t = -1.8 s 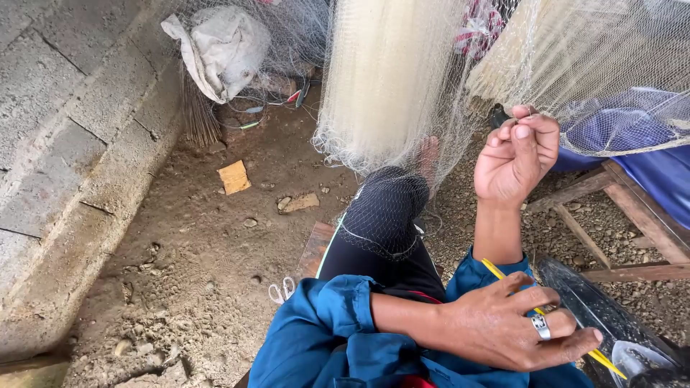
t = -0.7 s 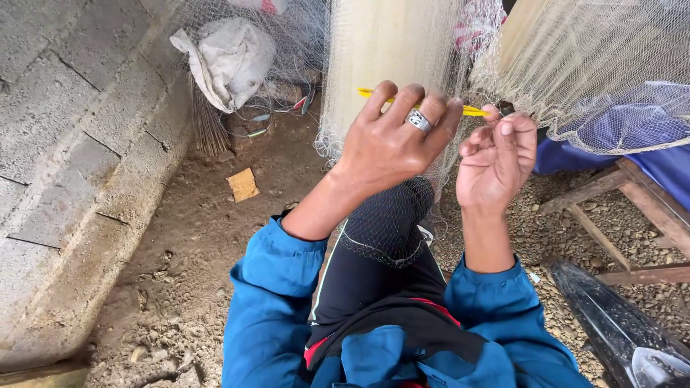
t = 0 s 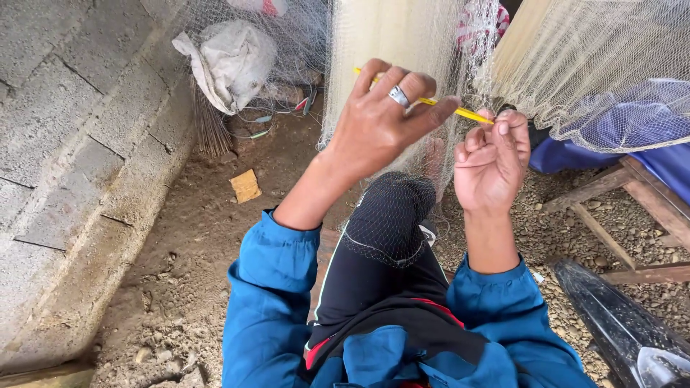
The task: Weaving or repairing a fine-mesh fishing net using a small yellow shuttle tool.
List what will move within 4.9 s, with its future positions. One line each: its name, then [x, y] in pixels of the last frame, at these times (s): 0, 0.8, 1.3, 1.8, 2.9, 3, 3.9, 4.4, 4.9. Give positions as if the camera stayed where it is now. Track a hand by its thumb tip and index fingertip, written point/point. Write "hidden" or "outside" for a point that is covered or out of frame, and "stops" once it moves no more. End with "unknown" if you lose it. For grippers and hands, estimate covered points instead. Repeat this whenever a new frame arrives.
yellow netting shuttle: [425, 98] [455, 115] [464, 145] [389, 111] [434, 293] [433, 294] [495, 312] [491, 302] [480, 297]
white fine-mesh fishing net: [397, 59] [383, 69] [388, 68] [388, 67] [383, 96] [382, 97] [381, 103] [388, 107] [388, 104]
left hand: [441, 97]/[453, 97] [493, 125]/[475, 130] [447, 148]/[477, 121] [431, 119]/[432, 121] [457, 306]/[464, 315] [459, 309]/[463, 316] [507, 311]/[534, 333] [515, 310]/[529, 315] [486, 303]/[519, 309]
right hand: [500, 127]/[503, 122] [475, 129]/[470, 113] [464, 119]/[472, 102] [467, 108]/[474, 107] [460, 121]/[464, 120] [457, 125]/[463, 123] [471, 154]/[479, 128] [482, 147]/[489, 141] [488, 157]/[497, 156]

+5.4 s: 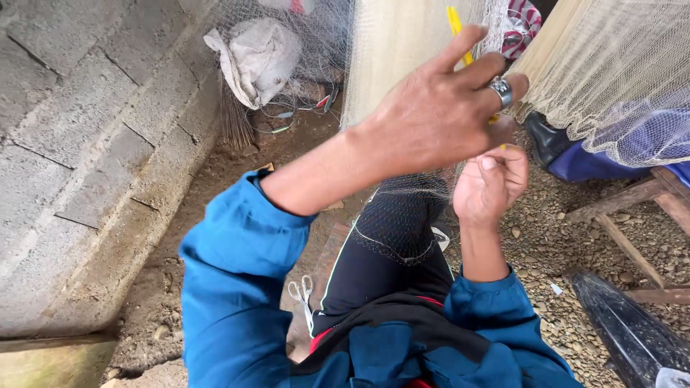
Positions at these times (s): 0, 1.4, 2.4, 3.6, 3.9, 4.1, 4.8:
yellow netting shuttle: [478, 75] [495, 78] [512, 286] [529, 308] [412, 150] [423, 161] [475, 133]
white fine-mesh fishing net: [410, 59] [430, 33] [409, 89] [402, 95] [398, 90] [400, 91] [406, 85]
left hand: [507, 122]/[507, 102] [488, 124]/[482, 120] [535, 310]/[546, 311] [539, 349]/[549, 350] [419, 148]/[441, 138] [420, 163]/[438, 147] [464, 152]/[489, 130]
right hand: [487, 161]/[491, 158] [486, 155]/[491, 145] [470, 144]/[480, 125] [476, 148]/[479, 151] [482, 144]/[484, 141] [484, 147]/[486, 142] [478, 145]/[479, 149]

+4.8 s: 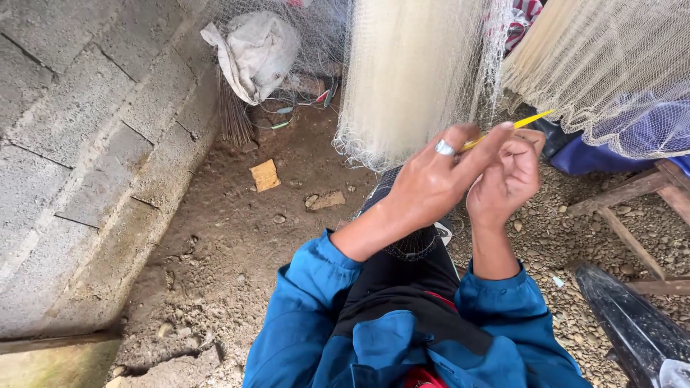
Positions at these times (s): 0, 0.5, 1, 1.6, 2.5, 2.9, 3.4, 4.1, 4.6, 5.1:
yellow netting shuttle: [491, 136] [537, 124] [415, 133] [398, 147] [412, 179] [450, 270] [474, 286] [525, 315] [538, 322] [463, 102]
white fine-mesh fishing net: [415, 84] [413, 65] [418, 80] [413, 84] [412, 92] [405, 97] [402, 95] [398, 97] [406, 91] [413, 63]
left hand: [478, 154]/[506, 132] [501, 132]/[535, 106] [450, 147]/[448, 137] [440, 166]/[432, 150] [454, 204]/[446, 206] [475, 294]/[474, 303] [506, 316]/[497, 315] [544, 331]/[564, 352] [557, 334]/[584, 357] [493, 115]/[503, 121]
right hand: [489, 145]/[490, 149] [474, 143]/[469, 142] [473, 152]/[472, 148] [463, 158]/[463, 154] [453, 162]/[453, 157] [452, 161]/[452, 157] [453, 158]/[451, 154] [466, 157]/[464, 155] [482, 156]/[491, 148] [486, 143]/[487, 127]

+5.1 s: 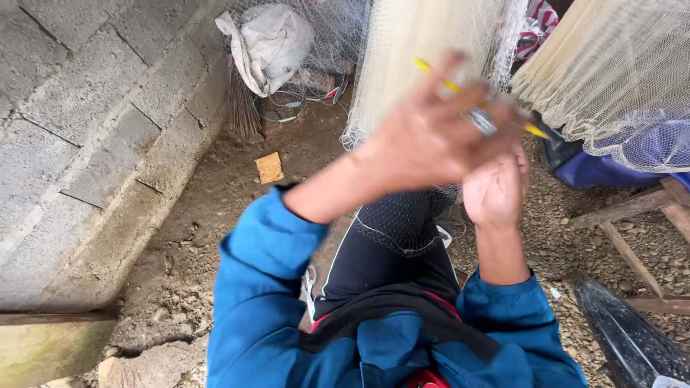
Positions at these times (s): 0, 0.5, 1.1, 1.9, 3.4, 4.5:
yellow netting shuttle: [481, 98] [439, 86] [475, 138] [458, 295] [418, 153] [483, 177]
white fine-mesh fishing net: [431, 59] [438, 64] [428, 72] [426, 90] [414, 83] [420, 76]
left hand: [510, 112]/[520, 118] [470, 109]/[466, 111] [491, 163]/[504, 167] [478, 308]/[476, 314] [425, 153]/[442, 143] [481, 200]/[496, 195]
right hand: [497, 144]/[500, 128] [489, 143]/[481, 149] [484, 145]/[473, 141] [471, 162]/[469, 163] [492, 141]/[483, 144] [473, 141]/[461, 147]

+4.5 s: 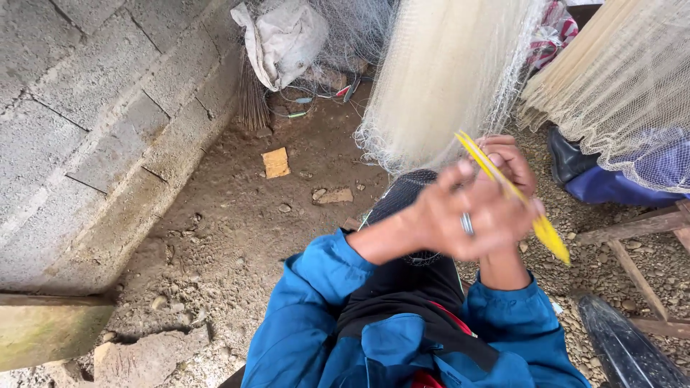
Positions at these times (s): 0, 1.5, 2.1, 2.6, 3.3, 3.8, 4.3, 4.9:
yellow netting shuttle: [513, 197] [457, 285] [432, 252] [553, 294] [580, 298] [587, 304] [592, 299] [606, 300]
white fine-mesh fishing net: [447, 84] [435, 99] [437, 105] [435, 105] [440, 107] [435, 108] [437, 103] [438, 98]
left hand: [511, 222]/[526, 217] [465, 290]/[486, 290] [444, 261]/[462, 255] [540, 266]/[571, 282] [566, 272]/[602, 289] [567, 278]/[609, 295] [571, 278]/[611, 290] [583, 271]/[627, 291]
right hand: [498, 155]/[484, 161] [496, 133]/[471, 122] [493, 157]/[495, 152] [532, 153]/[535, 152] [573, 163]/[574, 161] [579, 165]/[582, 163] [589, 166]/[584, 165] [601, 166]/[600, 166]

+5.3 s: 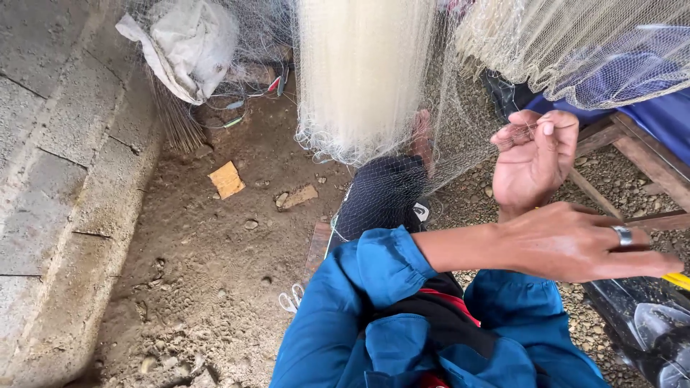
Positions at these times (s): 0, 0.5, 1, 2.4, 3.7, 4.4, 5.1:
yellow netting shuttle: [658, 272] [679, 266] [665, 251] [602, 253] [341, 123] [303, 138] [264, 155]
white fine-mesh fishing net: [369, 84] [377, 76] [386, 68] [390, 58] [379, 45] [367, 57] [353, 68]
left hand: [616, 234]/[670, 259] [630, 226]/[686, 248] [631, 230]/[666, 231] [577, 242]/[628, 250] [364, 105]/[365, 80] [329, 119]/[330, 113] [287, 135]/[292, 131]
right hand: [546, 126]/[546, 124] [539, 125]/[538, 126] [541, 122]/[543, 120] [550, 117]/[549, 114] [435, 73]/[409, 77] [417, 86]/[379, 86] [357, 130]/[362, 126]

